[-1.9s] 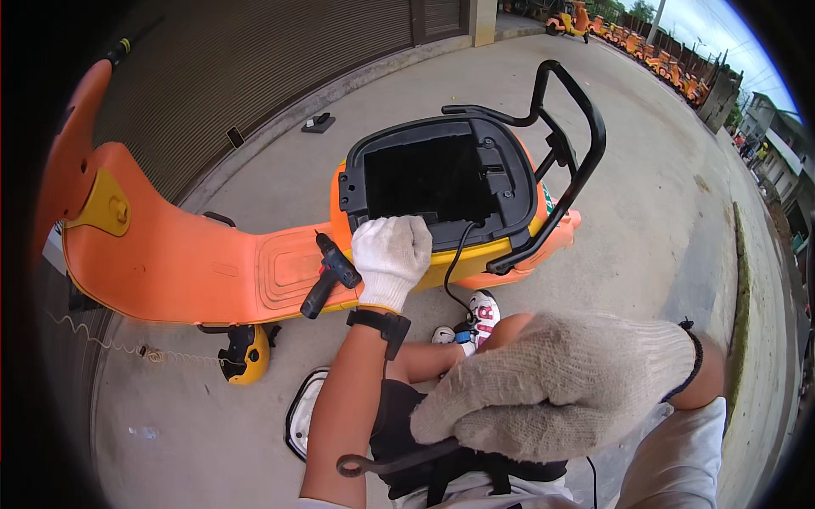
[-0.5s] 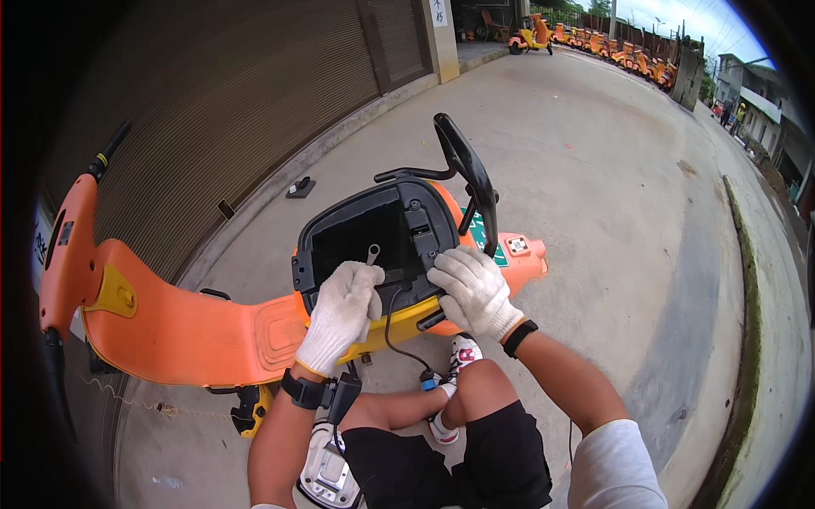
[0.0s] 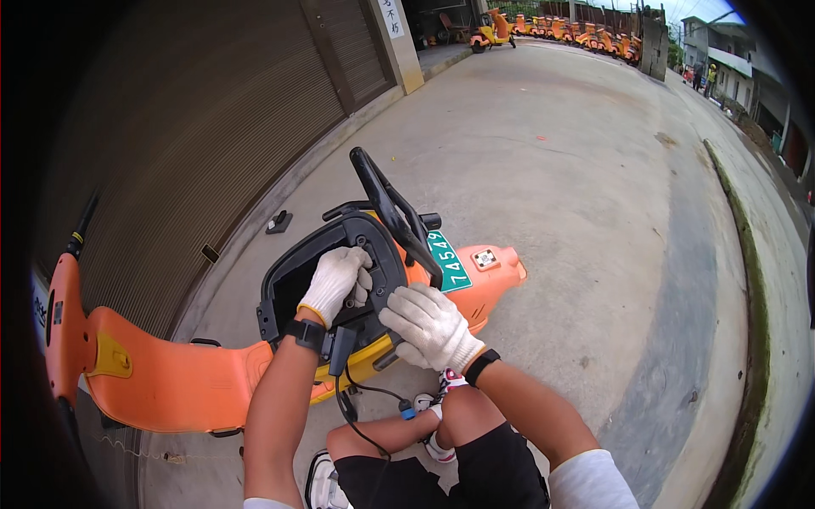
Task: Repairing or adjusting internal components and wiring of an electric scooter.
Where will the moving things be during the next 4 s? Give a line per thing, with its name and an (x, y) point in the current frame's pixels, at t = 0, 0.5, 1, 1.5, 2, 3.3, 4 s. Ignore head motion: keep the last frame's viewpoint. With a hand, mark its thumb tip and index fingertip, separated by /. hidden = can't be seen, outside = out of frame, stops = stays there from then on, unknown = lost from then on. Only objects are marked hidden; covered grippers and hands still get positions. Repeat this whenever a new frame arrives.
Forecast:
metal ring wrench: (353, 280) (352, 282) (354, 276) (347, 258) (354, 244) (334, 255) (337, 246)
left hand: (360, 255)/(368, 266) (359, 247)/(366, 263) (361, 245)/(367, 267) (350, 255)/(341, 279) (351, 247)/(342, 251) (332, 259)/(325, 252) (328, 249)/(326, 242)
right hand: (404, 343)/(389, 312) (406, 346)/(391, 313) (410, 344)/(392, 313) (408, 346)/(393, 312) (402, 344)/(390, 310) (389, 350)/(379, 312) (399, 350)/(392, 311)

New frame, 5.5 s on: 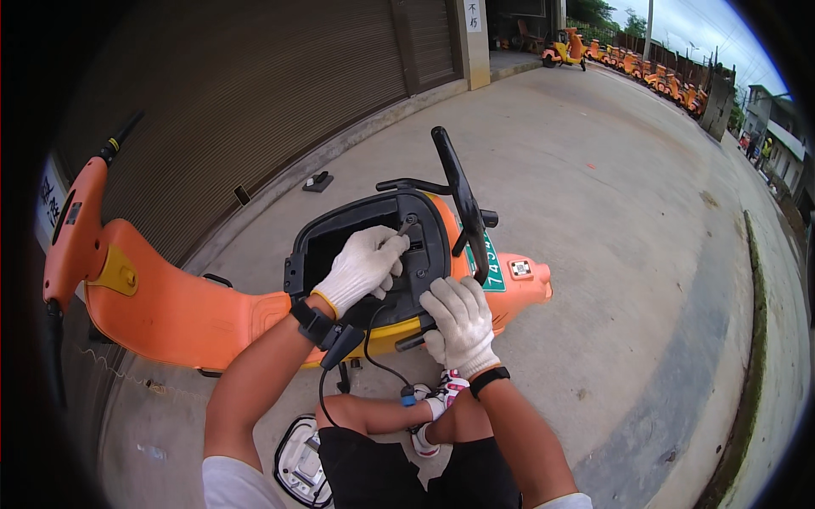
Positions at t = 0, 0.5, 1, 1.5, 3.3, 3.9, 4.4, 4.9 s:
metal ring wrench: (400, 233) (397, 256) (400, 249) (398, 226) (433, 280) (444, 213) (432, 219) (432, 221)
left hand: (405, 244)/(400, 253) (407, 231)/(412, 243) (405, 222)/(415, 238) (395, 226)/(386, 248) (352, 269)/(363, 286) (371, 282)/(371, 297) stops
right hand: (427, 330)/(428, 296) (424, 328)/(426, 295) (423, 329)/(426, 295) (422, 331)/(424, 296) (437, 294)/(441, 285) (457, 236)/(448, 210) (437, 249)/(443, 215) (436, 252)/(443, 218)

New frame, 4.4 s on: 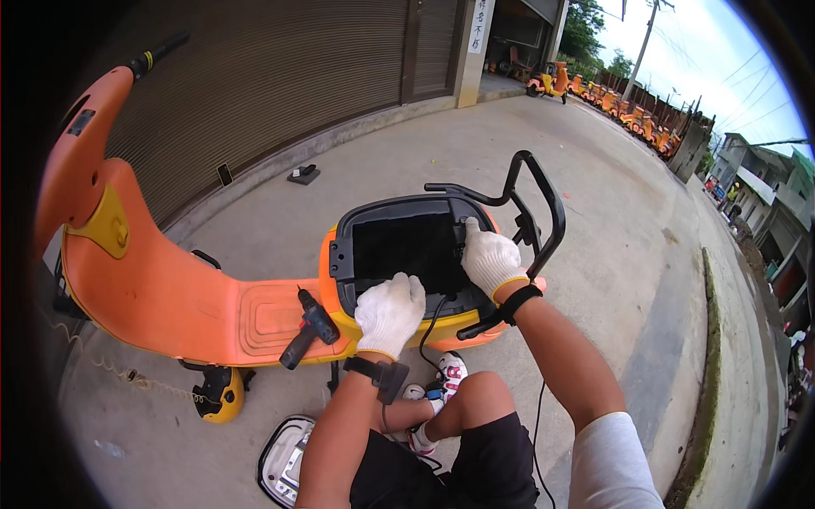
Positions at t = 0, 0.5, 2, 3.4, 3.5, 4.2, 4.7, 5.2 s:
metal ring wrench: (467, 224) (468, 226) hidden (512, 297) (509, 294) (528, 309) (480, 225) (475, 221)
left hand: (413, 277)/(404, 293) (413, 279)/(401, 292) (440, 317)/(406, 300) (425, 314)/(400, 293) (424, 314)/(399, 292) (440, 315)/(406, 301) stops
right hand: (470, 252)/(476, 222) (471, 254)/(477, 224) (423, 245)/(428, 242) (526, 325)/(514, 310) (525, 324)/(513, 310) (539, 321)/(530, 325) (486, 236)/(492, 230) (487, 243)/(484, 221)

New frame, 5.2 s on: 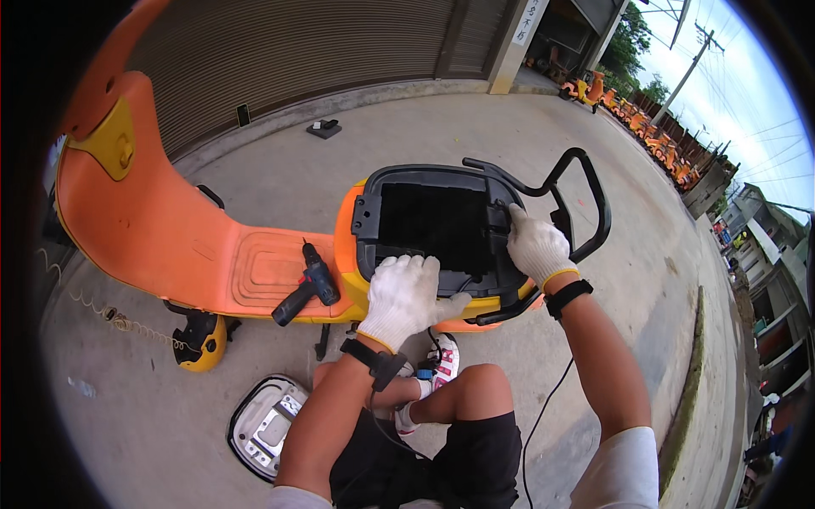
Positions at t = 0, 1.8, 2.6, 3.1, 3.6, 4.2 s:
metal ring wrench: (507, 207) (444, 279) (467, 200) (461, 213) (453, 226) (462, 229)
left hand: (457, 298)/(427, 271) (467, 288)/(467, 279) (473, 204)/(457, 213) (478, 202)/(473, 212) (472, 203)/(471, 220) (479, 205)/(475, 225)
right hand: (515, 232)/(516, 209) (463, 309)/(446, 321) (492, 292)/(498, 271) (487, 297)/(498, 272) stops

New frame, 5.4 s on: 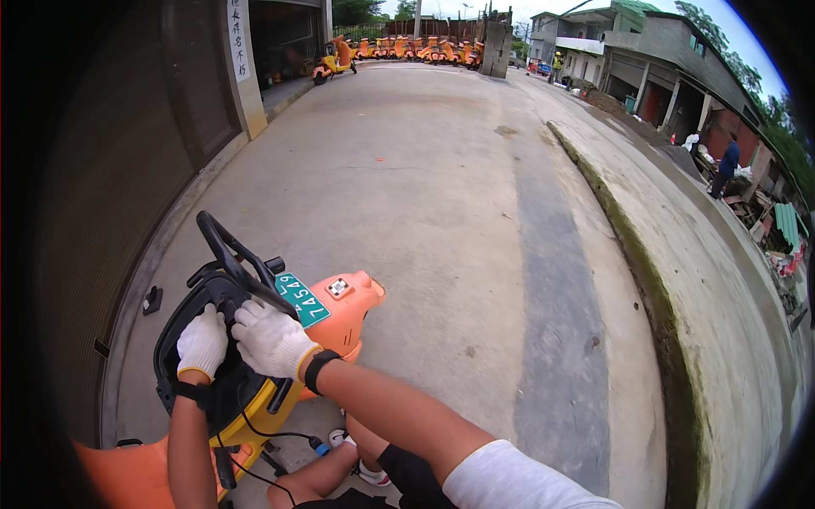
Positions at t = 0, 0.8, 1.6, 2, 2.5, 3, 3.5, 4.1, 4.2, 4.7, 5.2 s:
metal ring wrench: (219, 307) (217, 304) (213, 310) (218, 317) (219, 317) (218, 312) (219, 310) (211, 310) (209, 313) (214, 308) (222, 338)
left hand: (219, 315)/(210, 319) (216, 315)/(206, 322) (206, 314)/(215, 332) (218, 322)/(231, 334) (220, 321)/(233, 340) (220, 324)/(227, 343) (215, 317)/(214, 328) (209, 320)/(201, 326) (205, 321)/(199, 326) (217, 314)/(224, 324) (217, 311)/(233, 321)

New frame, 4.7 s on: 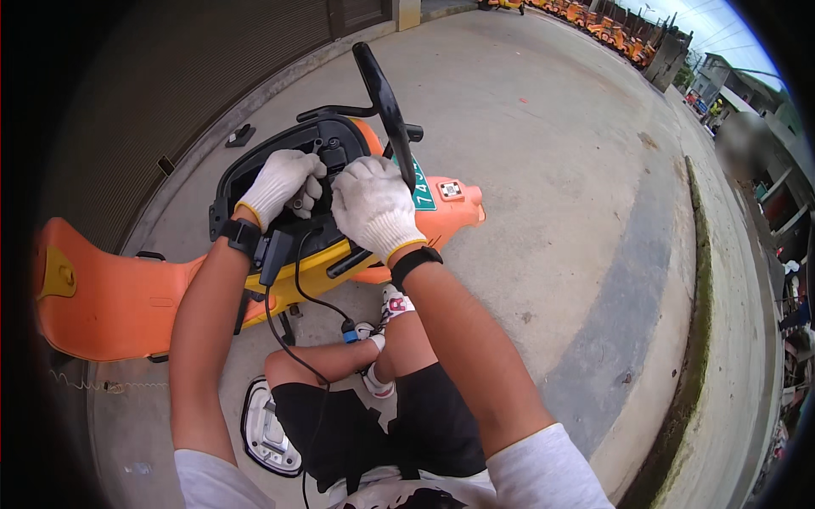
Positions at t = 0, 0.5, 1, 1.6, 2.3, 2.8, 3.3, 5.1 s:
metal ring wrench: (315, 155) (309, 188) (313, 189) (321, 189) (318, 181) (315, 163) (317, 169) (316, 155)
left hand: (315, 162)/(319, 175) (317, 160)/(329, 175) (325, 162)/(333, 175) (329, 165)/(331, 173) (325, 165)/(334, 163) (311, 172)/(329, 175) (308, 190)/(317, 193) (308, 172)/(313, 153)
right hand: (338, 193)/(343, 187) (331, 198)/(339, 194) (335, 200)/(340, 194) (338, 203)/(334, 176) (340, 198)/(337, 182) (352, 206)/(339, 188) (351, 204)/(342, 190) (342, 224)/(338, 203)

